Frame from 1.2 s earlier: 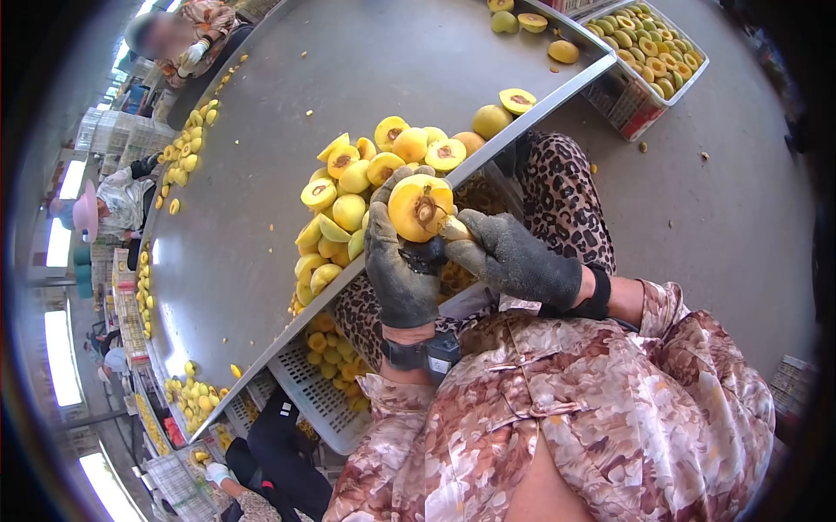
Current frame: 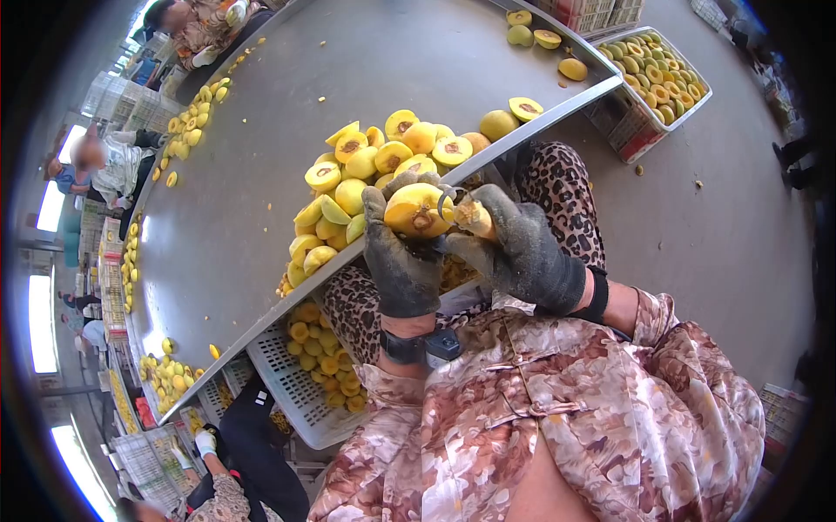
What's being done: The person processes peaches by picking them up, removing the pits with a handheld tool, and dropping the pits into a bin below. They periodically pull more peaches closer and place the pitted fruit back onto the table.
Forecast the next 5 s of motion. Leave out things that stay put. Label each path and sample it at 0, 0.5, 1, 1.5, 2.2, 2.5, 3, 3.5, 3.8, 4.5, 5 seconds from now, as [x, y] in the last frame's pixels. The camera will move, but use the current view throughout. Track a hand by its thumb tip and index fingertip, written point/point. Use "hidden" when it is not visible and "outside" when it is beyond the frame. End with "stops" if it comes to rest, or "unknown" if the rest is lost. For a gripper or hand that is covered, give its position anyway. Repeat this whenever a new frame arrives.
pitting tool with wooden handle: [470, 217] [456, 246] [446, 242] [430, 217] [447, 239] [461, 239] [479, 239] [447, 222] [409, 212] [452, 227] [459, 247]
yellow peach half: [419, 210] [413, 213] [400, 212] [402, 201] [434, 215] [445, 242] [295, 322] hidden hidden hidden hidden
yellow peach half: [310, 213] [310, 213] [310, 213] [310, 213] [310, 213] [310, 213] [310, 213] [324, 204] [399, 252] [429, 213] [479, 257]
left hand: [362, 197]/[405, 174] [378, 208]/[402, 185] [355, 209]/[389, 185] [343, 198]/[377, 176] [372, 191]/[419, 188] [380, 202]/[435, 214] [243, 308]/[244, 296] [334, 219]/[319, 196] [367, 259]/[374, 237] [386, 216]/[413, 191] [445, 219]/[479, 243]
right hand: [456, 240]/[457, 205] [451, 251]/[449, 235] [443, 256]/[446, 245] [424, 228]/[424, 226] [438, 252]/[421, 260] [452, 271]/[450, 290] [457, 274]/[467, 275] [448, 232]/[444, 256] [397, 245]/[388, 224] [439, 254]/[431, 249] [430, 296]/[410, 273]

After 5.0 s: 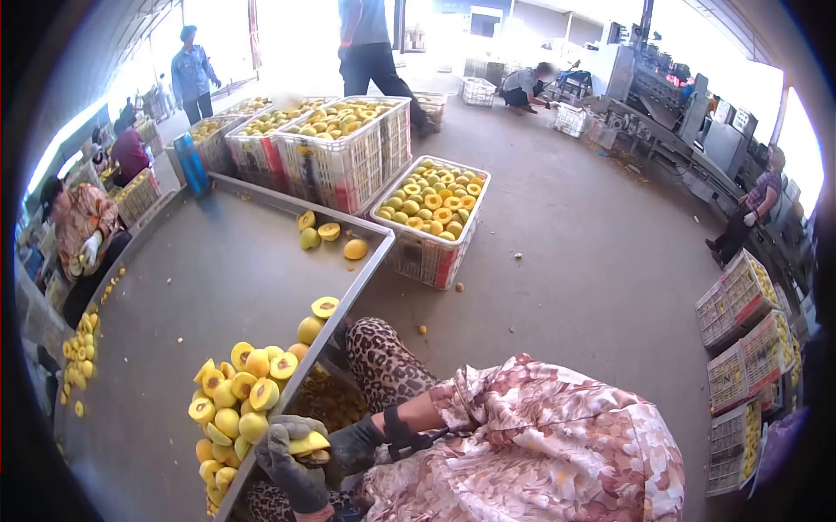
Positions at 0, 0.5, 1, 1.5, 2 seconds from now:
pitting tool with wooden handle: [317, 439] [331, 447] [320, 434] [273, 425] [261, 439]
yellow peach half: [308, 444] outside hidden hidden hidden
yellow peach half: [213, 381] [213, 381] [200, 395] [184, 414] [243, 444]
yellow peach half: [204, 371] [204, 371] [187, 371] [180, 380] [180, 380]
left hand: [270, 429]/[302, 435] outside [213, 388]/[212, 367] [170, 411]/[173, 402] [235, 445]/[222, 428]
right hand: [313, 481]/[291, 470] [332, 452]/[341, 442] [330, 450]/[331, 441] [277, 434]/[278, 429] [264, 447]/[263, 445]

